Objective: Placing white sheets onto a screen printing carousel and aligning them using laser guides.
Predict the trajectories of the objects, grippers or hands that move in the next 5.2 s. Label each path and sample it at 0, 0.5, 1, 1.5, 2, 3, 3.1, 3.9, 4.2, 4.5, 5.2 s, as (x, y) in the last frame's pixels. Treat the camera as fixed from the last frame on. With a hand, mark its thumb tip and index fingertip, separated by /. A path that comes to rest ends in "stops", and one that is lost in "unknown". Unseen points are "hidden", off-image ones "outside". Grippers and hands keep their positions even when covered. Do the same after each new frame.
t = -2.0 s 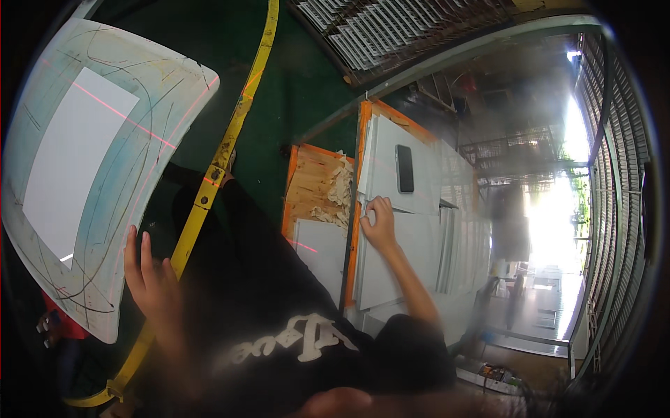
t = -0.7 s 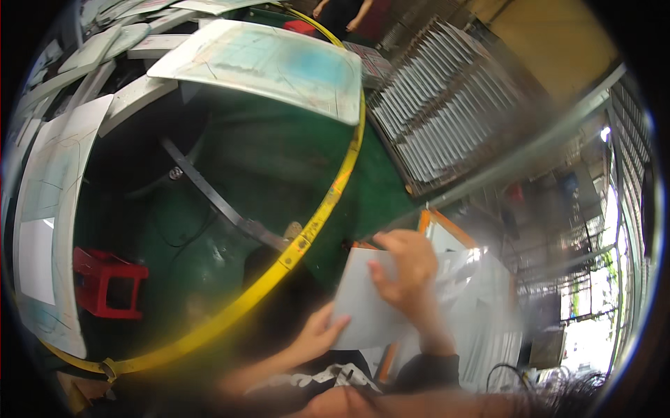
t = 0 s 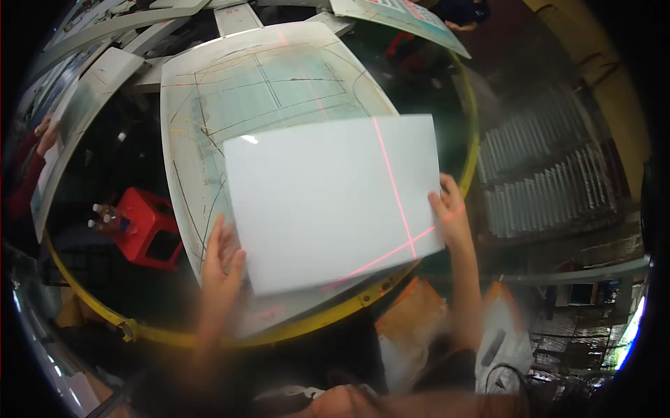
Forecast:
glossy white sheet: (335, 199) (299, 176) (292, 176) (293, 176) (290, 179) (291, 187) (291, 182) (290, 183) (292, 184) (293, 187) (291, 178)
left hand: (244, 254)/(231, 221) (227, 275)/(223, 261) stops
right hand: (429, 193)/(431, 178) (379, 157)/(378, 146) (371, 151)/(372, 141) (368, 152)/(369, 141) (368, 156)/(370, 139) (366, 159)/(368, 141) (366, 160)/(368, 141) (361, 163)/(365, 144) (361, 159)/(357, 141) (384, 203)/(389, 176) (378, 175)/(387, 159)

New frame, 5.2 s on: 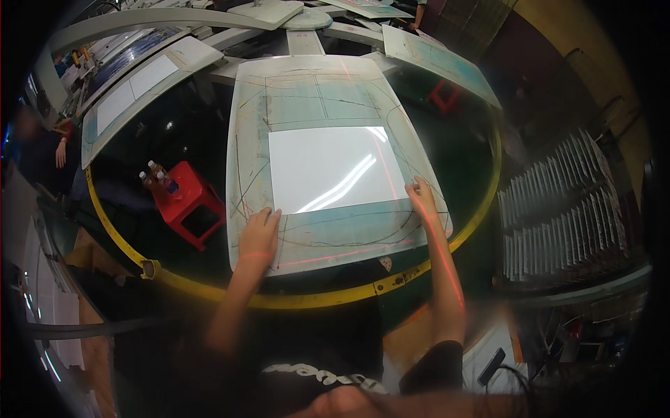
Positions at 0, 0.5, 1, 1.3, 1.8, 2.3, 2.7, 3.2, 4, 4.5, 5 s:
glossy white sheet: (335, 167) (331, 168) (154, 92) stops
glossy white sheet: hidden hidden hidden hidden (443, 417) (462, 395) (438, 284) (370, 208) (340, 170) (336, 170) (334, 178)
left hand: (276, 227)/(278, 214) (283, 225)/(278, 207) (277, 226)/(276, 204) (281, 240)/(286, 219) (324, 270)/(335, 253) (393, 374)/(415, 356) (365, 299)/(364, 283) (302, 217)/(298, 202) (270, 226)/(268, 215) (271, 225)/(270, 217) unknown
right hand: (403, 186)/(413, 176) (381, 201)/(399, 187) (398, 210)/(416, 191) (454, 321)/(460, 308) (442, 382)/(456, 372) (477, 368)/(479, 373) (495, 282)/(525, 262) (444, 224)/(442, 215) (402, 169)/(399, 164) (399, 168)/(397, 163) (396, 169)/(398, 164)

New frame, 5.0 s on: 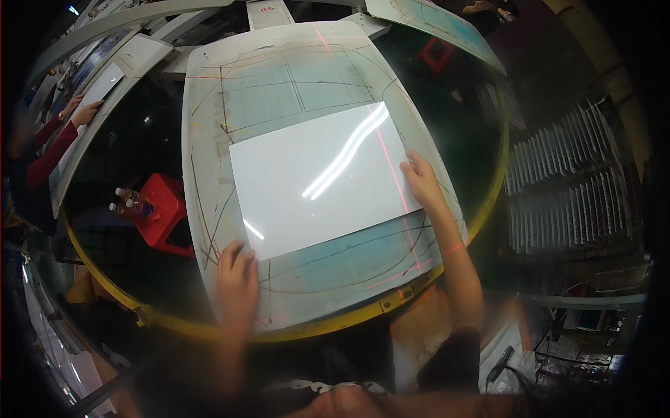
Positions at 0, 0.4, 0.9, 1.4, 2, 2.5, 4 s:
glossy white sheet: (322, 181) (321, 182) (320, 183) (319, 183) (317, 183) (318, 182) (60, 164)
right hand: (399, 165)/(400, 155) (400, 165)/(400, 154) (398, 168)/(401, 155) (397, 169)/(400, 158) (395, 170)/(398, 159) (394, 169)/(398, 159) (474, 339)/(478, 333)

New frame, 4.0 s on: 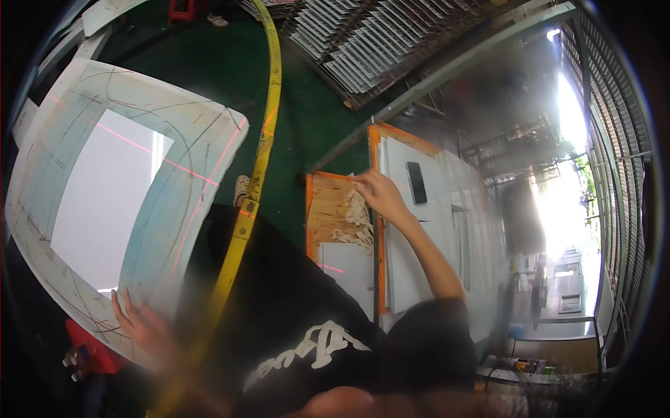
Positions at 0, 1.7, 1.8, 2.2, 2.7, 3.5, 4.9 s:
glossy white sheet: hidden (381, 234) (347, 235) (234, 205) (145, 171) (100, 204) (103, 207)
left hand: (138, 305)/(123, 290) (324, 281)/(320, 257) (306, 276)/(298, 255) (201, 271)/(185, 250) (132, 291)/(108, 280) (128, 307)/(119, 302) (126, 308)/(120, 306)
right hand: (356, 189)/(356, 181) (296, 242)/(311, 237) (283, 246)/(289, 227) (332, 133)/(328, 108) (207, 106)/(201, 96) (157, 121)/(156, 114) (161, 128)/(158, 110)

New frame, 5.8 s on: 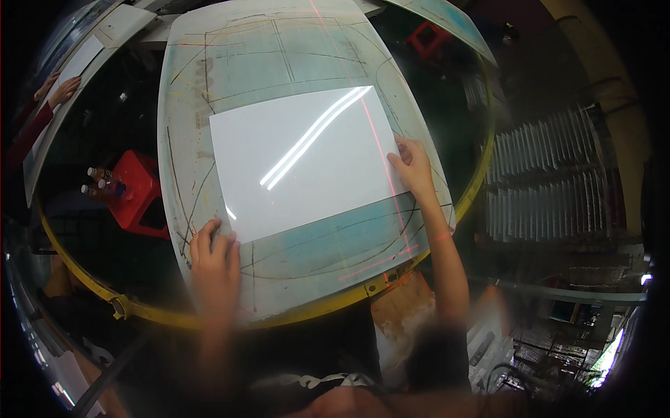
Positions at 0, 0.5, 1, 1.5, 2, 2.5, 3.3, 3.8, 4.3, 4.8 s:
glossy white sheet: hidden hidden hidden hidden hidden (433, 399) (434, 394) (458, 386) (424, 311) (376, 254)
right hand: (388, 157)/(393, 139) (390, 157)/(396, 139) (389, 158)/(395, 139) (381, 152)/(386, 129) (433, 286)/(440, 267) (433, 361)/(440, 353) (444, 364)/(451, 356) (467, 364)/(470, 370) (499, 300)/(529, 285) (461, 268)/(463, 251)

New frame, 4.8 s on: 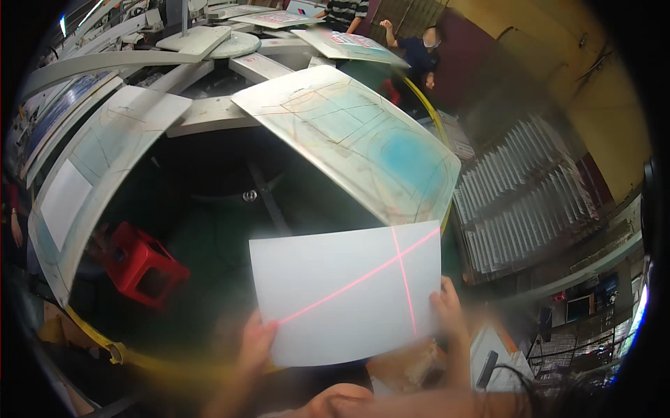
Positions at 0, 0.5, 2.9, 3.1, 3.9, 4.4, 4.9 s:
glossy white sheet: (345, 296) (329, 224) (279, 224) stops
left hand: (275, 322)/(274, 303) (245, 304)/(243, 288) (222, 298)/(218, 294) stops
right hand: (431, 294)/(431, 280) (399, 213)/(398, 202) (345, 204)/(348, 187) (344, 204)/(347, 188) (343, 208)/(347, 192) stops

